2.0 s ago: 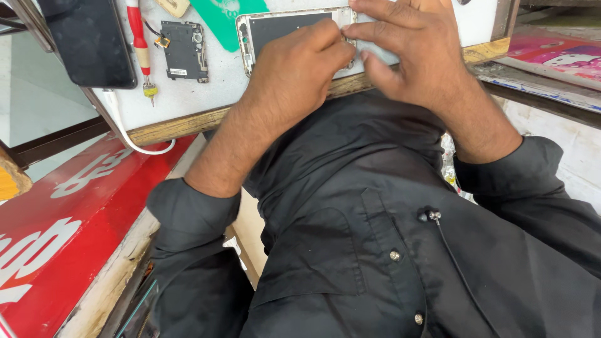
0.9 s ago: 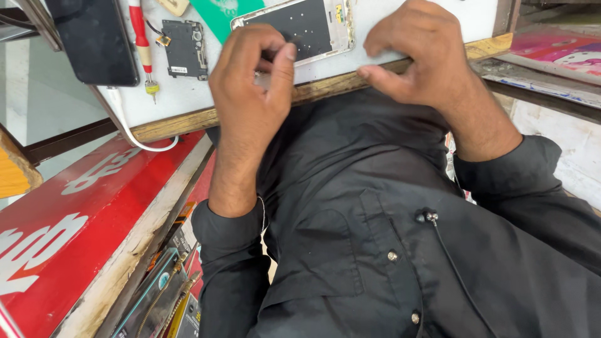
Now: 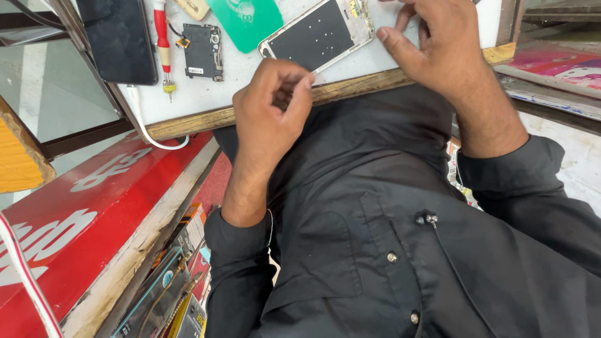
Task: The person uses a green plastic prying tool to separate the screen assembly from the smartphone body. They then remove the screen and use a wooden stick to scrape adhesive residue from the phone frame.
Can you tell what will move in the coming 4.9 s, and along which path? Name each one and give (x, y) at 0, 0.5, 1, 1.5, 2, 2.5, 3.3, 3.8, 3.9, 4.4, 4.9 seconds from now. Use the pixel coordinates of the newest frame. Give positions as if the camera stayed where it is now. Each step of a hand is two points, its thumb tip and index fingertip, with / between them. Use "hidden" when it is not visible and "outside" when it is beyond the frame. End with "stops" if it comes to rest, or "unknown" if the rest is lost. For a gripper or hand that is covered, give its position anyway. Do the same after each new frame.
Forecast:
white-edged smartphone frame: (316, 36) (305, 45) (305, 50) (308, 49) (310, 47) (312, 45) (314, 46) (315, 42) stops
left hand: (305, 78)/(298, 72) (341, 42)/(347, 26) (344, 57)/(354, 43) (345, 57)/(355, 44) (348, 56)/(356, 43) (350, 53)/(358, 41) (353, 50)/(360, 37) (354, 55)/(364, 43) (352, 51)/(362, 37) (357, 56)/(365, 43) (354, 56)/(362, 43)
right hand: (382, 36)/(396, 15) (356, 59)/(355, 3) (359, 62)/(361, 13) (361, 60)/(362, 6) (366, 57)/outside (367, 55)/outside (371, 53)/outside stops

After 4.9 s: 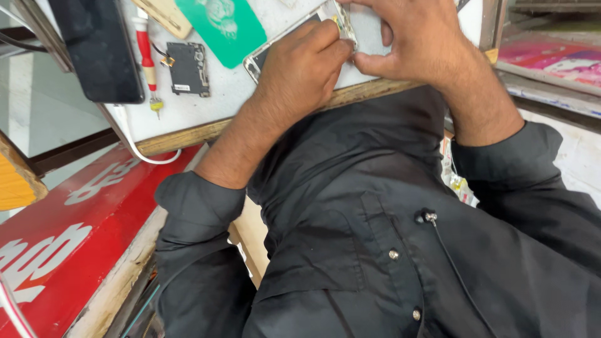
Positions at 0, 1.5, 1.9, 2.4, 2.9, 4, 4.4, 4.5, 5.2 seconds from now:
left hand: (341, 60)/(349, 48) (345, 58)/(352, 45) (347, 59)/(355, 47) (347, 55)/(353, 45) (327, 52)/(327, 44) (328, 59)/(326, 54) (329, 49)/(327, 41) (331, 37)/(329, 26) (327, 36)/(331, 26)
right hand: (360, 52)/(350, 1) (364, 51)/(351, 4) (365, 50)/(352, 5) (364, 44)/outside (366, 52)/(365, 39) (416, 29)/(410, 40) (473, 25)/(483, 25) (441, 39)/(447, 29) (335, 78)/(340, 76)

